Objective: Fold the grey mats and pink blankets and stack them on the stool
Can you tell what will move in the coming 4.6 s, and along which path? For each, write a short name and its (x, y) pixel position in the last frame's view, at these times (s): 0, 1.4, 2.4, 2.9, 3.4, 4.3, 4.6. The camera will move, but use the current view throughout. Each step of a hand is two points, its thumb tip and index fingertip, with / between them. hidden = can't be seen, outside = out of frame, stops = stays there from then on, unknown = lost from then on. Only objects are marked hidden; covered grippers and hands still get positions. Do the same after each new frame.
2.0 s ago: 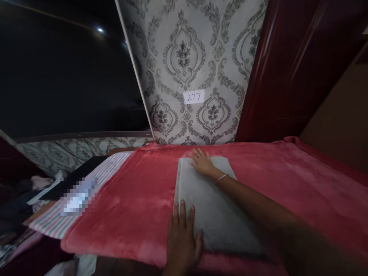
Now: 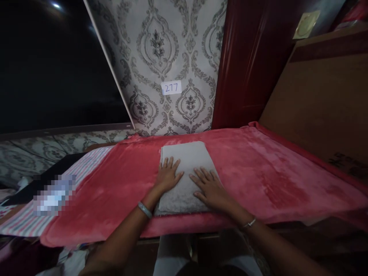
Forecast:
left hand: (183, 171)/(179, 160) (197, 195)/(203, 176) (186, 181)/(181, 168) (167, 183)/(160, 171) unknown
right hand: (195, 191)/(191, 174) (199, 145)/(199, 142) (211, 180)/(214, 165) (214, 175)/(214, 165) (206, 161)/(209, 152) (208, 167)/(207, 154) (198, 168)/(199, 154)

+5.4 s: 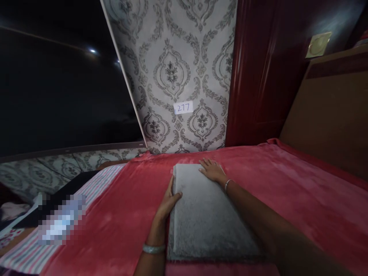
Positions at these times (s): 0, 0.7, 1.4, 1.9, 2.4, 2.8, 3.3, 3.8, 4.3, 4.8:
folded grey mat: (205, 205) (205, 205) (211, 206) (215, 201) (208, 212) (207, 207) stops
left hand: (181, 193)/(173, 176) (185, 195)/(175, 176) (178, 232)/(179, 211) (179, 222)/(182, 212) (180, 214)/(180, 203) (184, 203)/(182, 195) (187, 207)/(177, 189) (211, 244)/(204, 214) (210, 251)/(205, 221) (177, 210)/(183, 219)
right hand: (199, 170)/(200, 162) (198, 242)/(193, 212) (173, 209)/(182, 195) (195, 169)/(191, 167) unknown

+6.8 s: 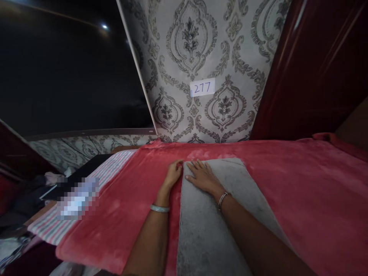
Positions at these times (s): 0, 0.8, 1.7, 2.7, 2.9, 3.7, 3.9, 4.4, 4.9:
left hand: (180, 166)/(183, 163) (182, 167)/(183, 167) (183, 163)/(179, 166) (184, 165)/(186, 168) (188, 164)/(186, 169) (194, 171)/(199, 165) (195, 170)/(198, 166) stops
right hand: (185, 177)/(187, 164) (185, 177)/(186, 164) (186, 177)/(186, 164) (186, 177)/(186, 164) (187, 176)/(188, 162) (197, 164)/(196, 160) (201, 161)/(200, 162) (199, 164)/(195, 159) (203, 162)/(200, 164)

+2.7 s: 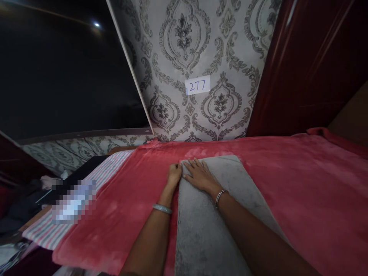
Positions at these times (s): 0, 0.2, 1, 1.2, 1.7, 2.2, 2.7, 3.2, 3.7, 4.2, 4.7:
left hand: (182, 164)/(183, 167) (185, 163)/(183, 168) (191, 170)/(196, 164) (192, 169)/(195, 164) (193, 167)/(196, 166) (193, 168)/(194, 166) (193, 166)/(193, 167) (186, 164)/(183, 157) (206, 175)/(197, 162) (207, 174)/(198, 161) (236, 245)/(234, 213)
right hand: (183, 176)/(183, 163) (185, 175)/(185, 161) (194, 162)/(193, 159) (198, 159)/(197, 161) (196, 162)/(192, 158) (199, 160)/(197, 163) (199, 157)/(195, 157) (200, 161)/(196, 157) (215, 156)/(217, 150) (224, 173)/(230, 162) (241, 225)/(237, 199)

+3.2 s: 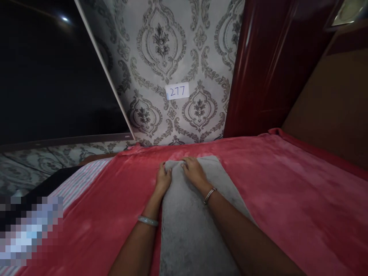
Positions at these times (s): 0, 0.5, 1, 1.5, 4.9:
left hand: (170, 169)/(166, 162) (189, 178)/(181, 166) (190, 177)/(181, 165) (218, 243)/(216, 212) unknown
right hand: (183, 165)/(180, 161) (197, 159)/(199, 153) (206, 174)/(210, 163) (222, 222)/(218, 198) unknown

